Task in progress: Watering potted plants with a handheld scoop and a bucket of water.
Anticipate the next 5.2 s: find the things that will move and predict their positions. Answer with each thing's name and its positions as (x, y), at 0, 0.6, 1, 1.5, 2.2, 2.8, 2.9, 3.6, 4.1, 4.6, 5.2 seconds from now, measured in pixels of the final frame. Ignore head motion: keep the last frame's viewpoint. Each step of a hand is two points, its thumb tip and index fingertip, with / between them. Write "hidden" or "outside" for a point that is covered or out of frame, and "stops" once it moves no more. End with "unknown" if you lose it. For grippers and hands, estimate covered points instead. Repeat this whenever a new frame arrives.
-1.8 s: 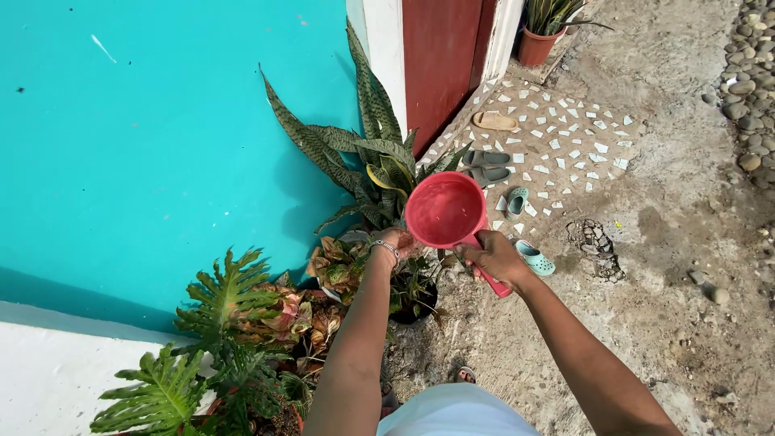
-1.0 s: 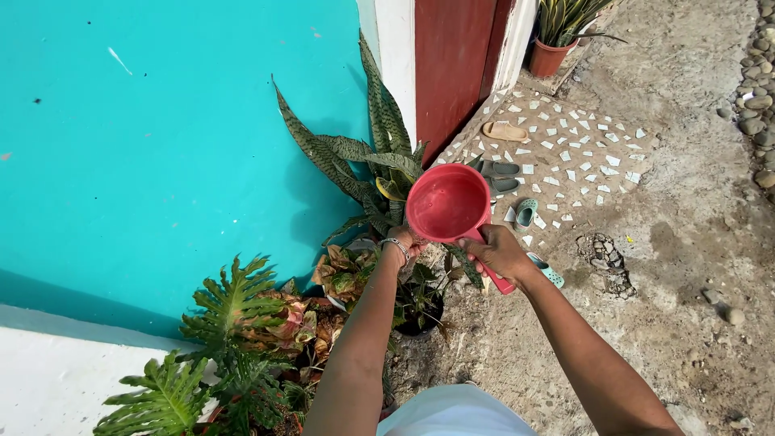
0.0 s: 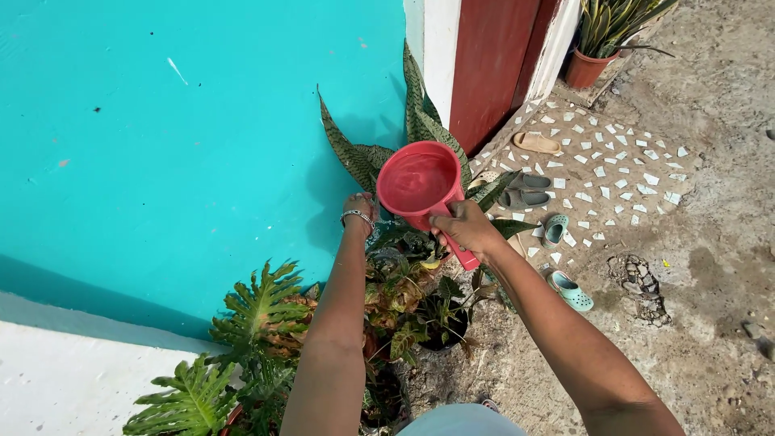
red plastic water scoop: (421, 184) (416, 183) (344, 199) (277, 229) (272, 241) (193, 315) (183, 324) (147, 395) (245, 321) (344, 268) (447, 124)
left hand: (363, 193)/(372, 194) (379, 192)/(382, 200) (311, 209)/(320, 223) (261, 247)/(264, 255) (259, 258)/(270, 265) (212, 335)/(213, 339) (207, 352)/(209, 367) outside (295, 351)/(285, 364) (344, 324)/(340, 329) (378, 149)/(385, 162)
right hand: (433, 220)/(431, 223) (426, 213)/(427, 220) (366, 237)/(365, 238) (304, 264)/(311, 268) (297, 272)/(301, 275) (230, 344)/(238, 343) (222, 354)/(227, 353) (201, 414)/(209, 407) (287, 347)/(281, 336) (372, 300)/(373, 300) (477, 158)/(471, 163)

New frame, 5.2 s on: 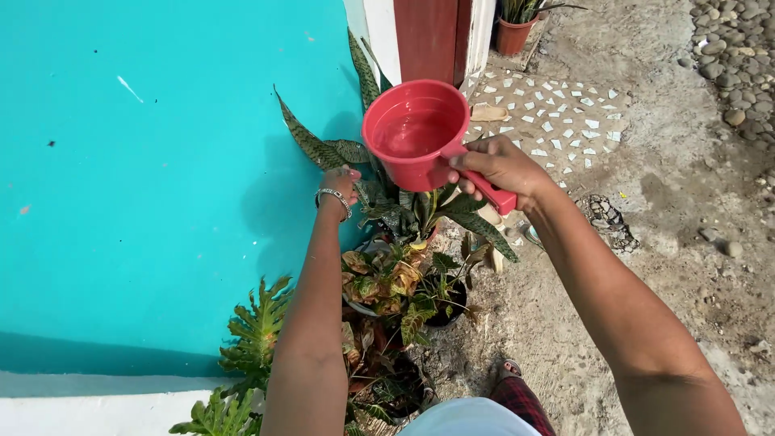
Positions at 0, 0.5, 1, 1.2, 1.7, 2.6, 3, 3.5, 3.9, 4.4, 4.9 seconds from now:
red plastic water scoop: (418, 134) (525, 43) (464, 61) (437, 64) (425, 66) (425, 79) (431, 83) (434, 89) (433, 93) (430, 97) (427, 87)
left hand: (348, 168)/(358, 179) (375, 116)/(385, 123) (395, 127)/(401, 128) (386, 122)/(387, 124) (376, 125)/(383, 126) (387, 137)/(391, 144) (394, 141)/(396, 145) (395, 140)/(393, 138) (396, 142)/(395, 143) (404, 135)/(396, 135) (398, 135)/(395, 138)
right hand: (455, 161)/(450, 165) (556, 72)/(546, 74) (483, 91)/(480, 95) (454, 102)/(453, 106) (442, 97)/(437, 100) (443, 112)/(439, 114) (442, 125)/(449, 122) (441, 131)/(449, 127) (440, 133)/(448, 129) (441, 141)/(449, 134) (439, 124)/(439, 126)

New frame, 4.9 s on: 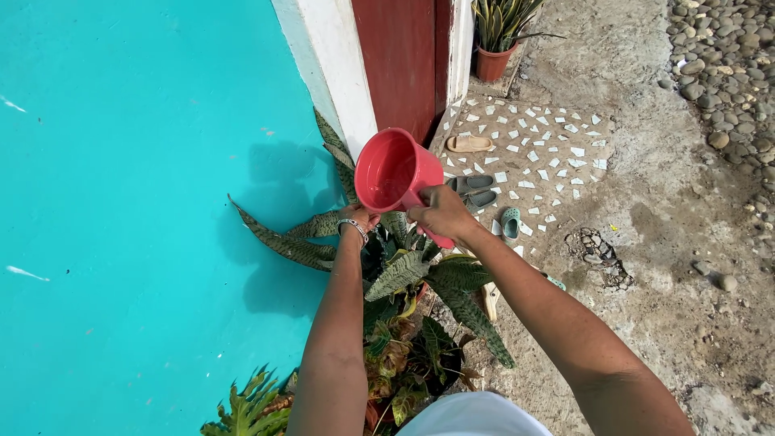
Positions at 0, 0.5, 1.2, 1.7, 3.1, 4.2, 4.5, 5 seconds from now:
red plastic water scoop: (396, 173) (399, 171) (320, 213) (284, 242) (227, 238) (527, 255) (555, 291) (561, 330)
left hand: (375, 200)/(372, 202) (373, 201)/(374, 200) (326, 238)/(330, 251) (245, 257)/(280, 244) (209, 236)/(165, 243) (510, 205)/(482, 186) (546, 243)/(523, 223) (587, 277)/(565, 262)
right hand: (411, 215)/(412, 213) (411, 225)/(419, 212) (361, 254)/(367, 240) (308, 275)/(304, 275) (266, 250)/(275, 228) (537, 298)/(577, 257) (572, 334)/(606, 293) (583, 371)/(612, 327)

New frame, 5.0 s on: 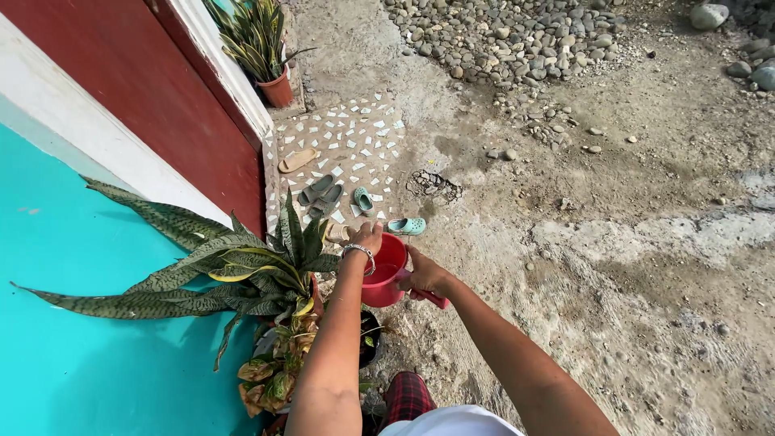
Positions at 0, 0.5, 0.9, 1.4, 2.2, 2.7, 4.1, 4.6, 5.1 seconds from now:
red plastic water scoop: (383, 270) (402, 273) (461, 198) (591, 274) hidden hidden outside outside outside
left hand: (379, 222)/(366, 220) (419, 229)/(410, 231) (441, 179)/(436, 172) (565, 241)/(579, 228) unknown
right hand: (397, 287)/(404, 244) (417, 291)/(419, 275) (453, 238)/(470, 231) (557, 330)/(587, 326) unknown

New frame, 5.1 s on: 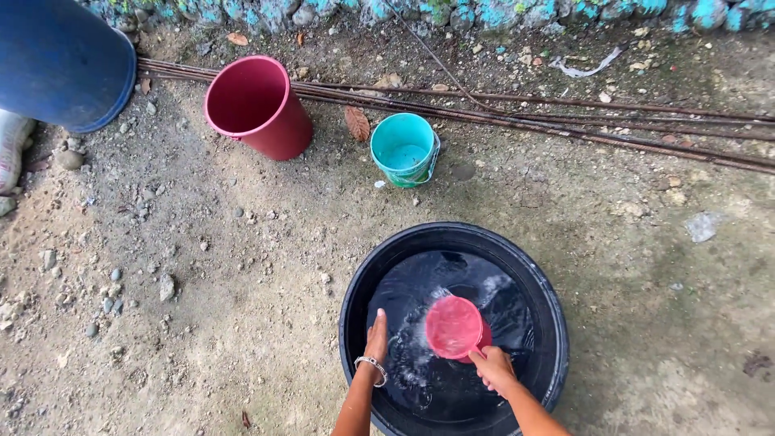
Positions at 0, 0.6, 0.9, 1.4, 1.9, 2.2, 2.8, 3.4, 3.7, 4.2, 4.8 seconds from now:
red plastic water scoop: (457, 328) (444, 256) (451, 240) (454, 227) (412, 240) (429, 242) (430, 249) (382, 253) (302, 281) outside outside
left hand: (384, 307)/(383, 308) (425, 255)/(414, 246) (416, 250)/(406, 207) (417, 251)/(402, 202) (389, 258)/(372, 213) (398, 269)/(385, 216) (398, 269)/(387, 221) (345, 219)/(309, 193) (279, 297)/(234, 277) outside outside
right hand: (469, 351)/(474, 363) (473, 305)/(483, 328) (502, 277)/(514, 287) (434, 262)/(426, 225) (448, 235)/(459, 223) (464, 232)/(495, 218) (440, 321)/(454, 299) (401, 319)/(406, 294) (344, 339)/(343, 318) (65, 428)/(69, 407) outside

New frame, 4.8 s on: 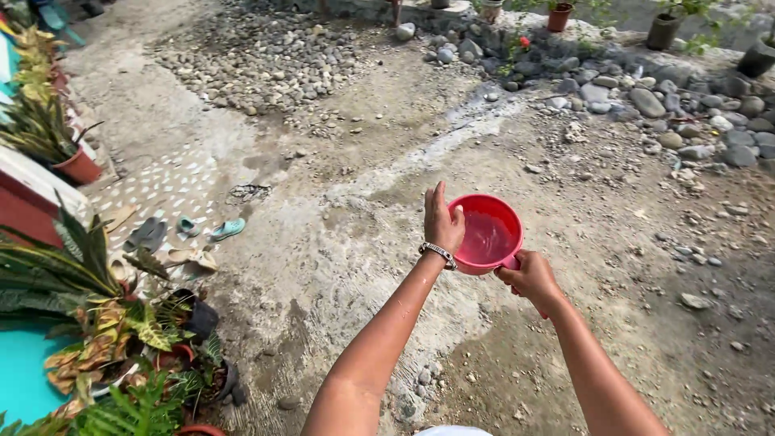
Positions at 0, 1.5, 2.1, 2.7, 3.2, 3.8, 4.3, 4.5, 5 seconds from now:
red plastic water scoop: (483, 234) (215, 127) (165, 115) (132, 118) (109, 108) (60, 102) (21, 94) (17, 93) (7, 84)
left hand: (457, 209)/(439, 180) (200, 134)/(192, 149) (160, 129)/(153, 130) (126, 131)/(115, 129) (103, 122)/(95, 120) (54, 115)/(48, 117) (15, 107)/(8, 107) (3, 106)/(4, 107) outside
right hand: (496, 270)/(502, 271) (233, 135)/(236, 136) (181, 114)/(184, 115) (143, 112)/(148, 115) (126, 94)/(116, 94) (76, 97)/(71, 96) (37, 89)/(29, 88) (30, 87)/(25, 85) (28, 87)/(24, 84)

